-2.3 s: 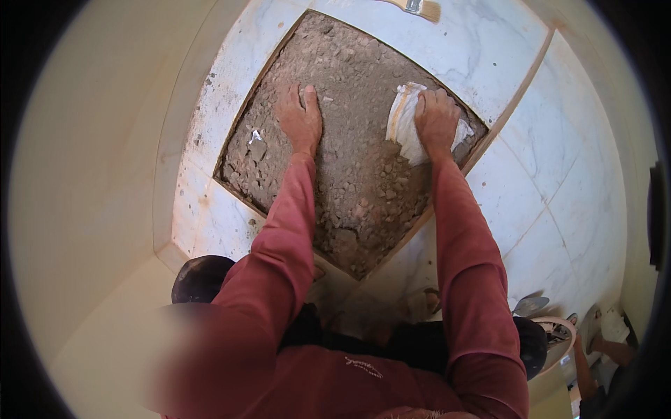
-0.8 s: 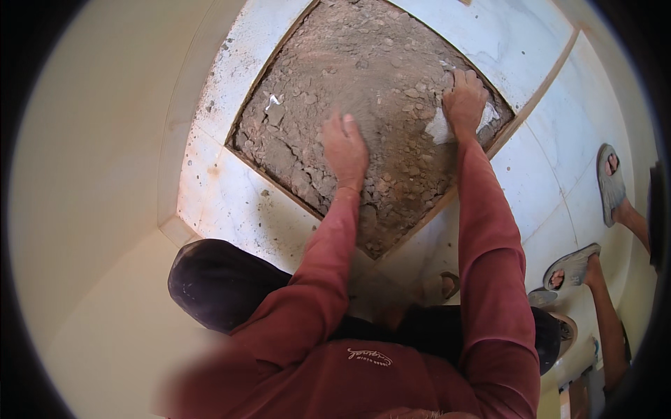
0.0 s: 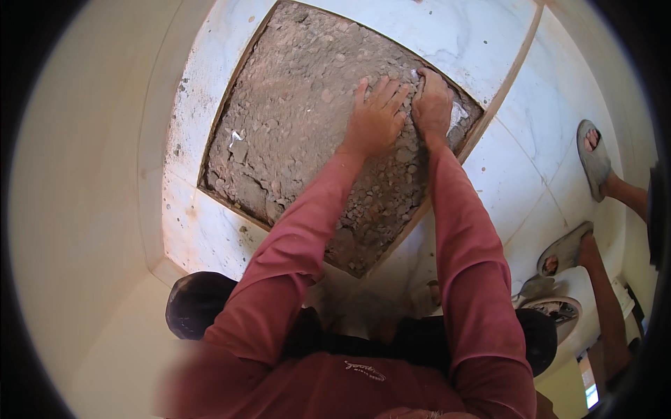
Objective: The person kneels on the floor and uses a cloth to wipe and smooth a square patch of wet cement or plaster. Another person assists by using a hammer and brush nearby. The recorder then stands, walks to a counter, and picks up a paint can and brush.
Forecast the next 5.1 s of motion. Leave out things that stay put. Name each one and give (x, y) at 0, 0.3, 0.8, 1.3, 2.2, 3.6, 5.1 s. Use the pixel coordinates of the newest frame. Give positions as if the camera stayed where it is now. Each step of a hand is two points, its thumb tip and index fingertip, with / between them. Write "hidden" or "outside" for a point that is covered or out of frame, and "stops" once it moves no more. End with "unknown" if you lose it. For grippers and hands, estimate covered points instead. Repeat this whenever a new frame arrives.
white cloth: (453, 113) (457, 116) (439, 117) (439, 117) hidden hidden hidden
left hand: (404, 115)/(407, 87) (302, 107)/(326, 87) (270, 193)/(253, 169) (268, 192)/(262, 170) (264, 188)/(260, 168) (271, 188)/(256, 170) (256, 186)/(247, 170)
right hand: (422, 84)/(419, 71) (423, 84)/(421, 74) (428, 85)/(428, 71) (303, 48)/(303, 31) (416, 115)/(424, 101) (343, 225)/(348, 206) (345, 171)/(344, 157)

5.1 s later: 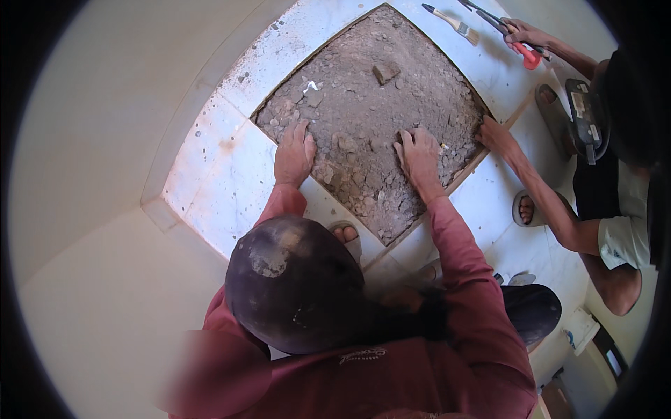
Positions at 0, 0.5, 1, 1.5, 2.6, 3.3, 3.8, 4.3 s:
left hand: (310, 137)/(304, 121) (312, 136)/(306, 120) (309, 136)/(302, 119) (308, 135)/(299, 118) (303, 137)/(292, 116) stops
right hand: (392, 147)/(394, 135) (370, 203)/(364, 184) (374, 145)/(376, 127) (394, 106)/(397, 98) (307, 130)/(297, 118) (394, 102)/(395, 92) (433, 90)/(439, 84) (428, 116)/(440, 103)

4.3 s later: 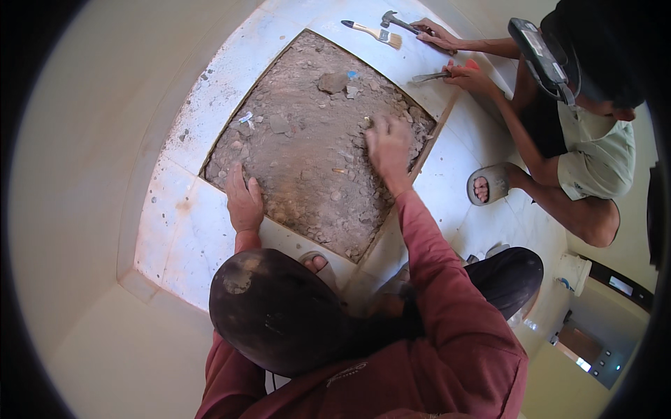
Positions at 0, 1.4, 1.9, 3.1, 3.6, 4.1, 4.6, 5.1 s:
left hand: (253, 180)/(238, 164) (255, 181)/(241, 164) (259, 179)/(237, 162) (221, 210)/(203, 198) (219, 207)/(202, 195) stops
right hand: (367, 133)/(376, 116) (366, 105)/(385, 98) (263, 142)/(252, 130) (253, 138)/(251, 130) (236, 159)/(227, 153) (243, 190)/(232, 183) (275, 211)/(265, 204) (320, 229)/(313, 225)

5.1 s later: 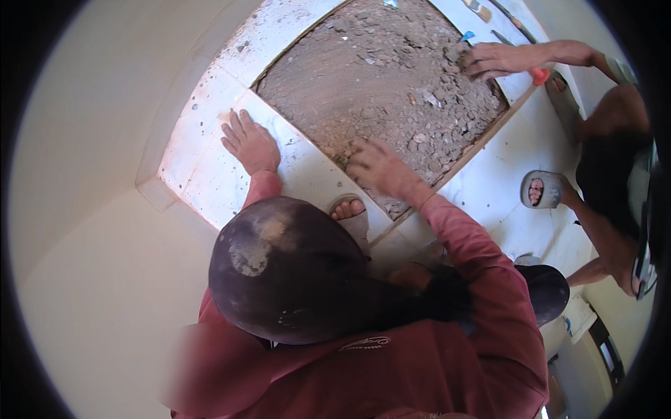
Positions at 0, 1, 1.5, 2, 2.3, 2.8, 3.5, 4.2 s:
right hand: (365, 174)/(358, 167) (425, 185)/(422, 183) (438, 171)/(434, 162) (481, 223)/(485, 214) (483, 218)/(487, 209) (481, 221)/(481, 193) (500, 371)/(501, 354) (473, 395)/(466, 393)

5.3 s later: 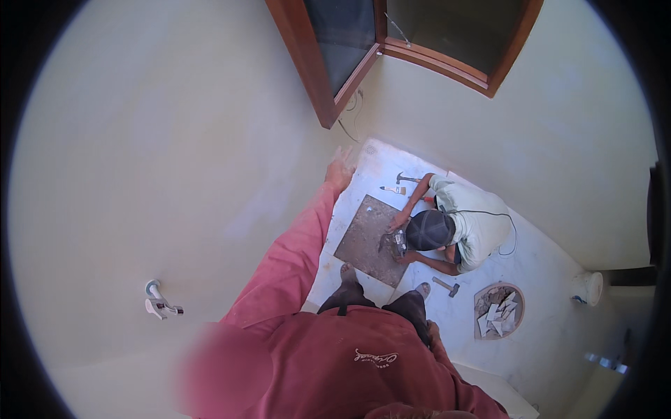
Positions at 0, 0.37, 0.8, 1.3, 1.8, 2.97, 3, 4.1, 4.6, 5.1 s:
left hand: (355, 167)/(350, 149) (333, 255)/(331, 246) (352, 283)/(350, 276) (441, 292)/(437, 287) (448, 264)/(443, 250) (526, 317)/(522, 311) (528, 319)/(524, 313) (569, 365)/(567, 361) (568, 401)/(567, 399) (553, 407)/(550, 406)
right hand: (419, 325)/(422, 325) (404, 352)/(401, 351) (411, 359)/(411, 358) (420, 370)/(417, 370) (396, 363)/(393, 364) (458, 378)/(453, 378) (462, 379)/(458, 379) (523, 385)/(520, 383) (534, 416)/(532, 416) (538, 386)/(541, 382)

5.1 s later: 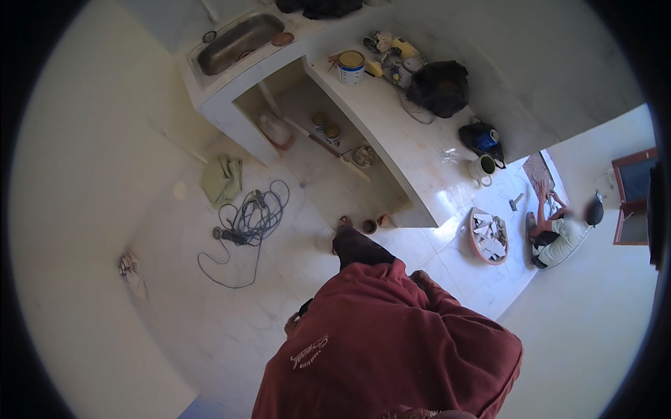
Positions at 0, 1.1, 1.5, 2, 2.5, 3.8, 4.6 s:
blue and white paint can with gold lid: (350, 67) (350, 67) (350, 67) (350, 67) (350, 67) outside outside
left hand: (304, 314)/(298, 310) (214, 252)/(213, 249) (231, 250)/(235, 250) (234, 217)/(237, 218) (303, 122)/(303, 111) (393, 1)/outside outside
right hand: (406, 275)/(408, 281) (375, 286)/(374, 291) (360, 266)/(359, 270) (347, 243)/(347, 246) (388, 183)/(389, 179) (414, 47)/(409, 49) outside

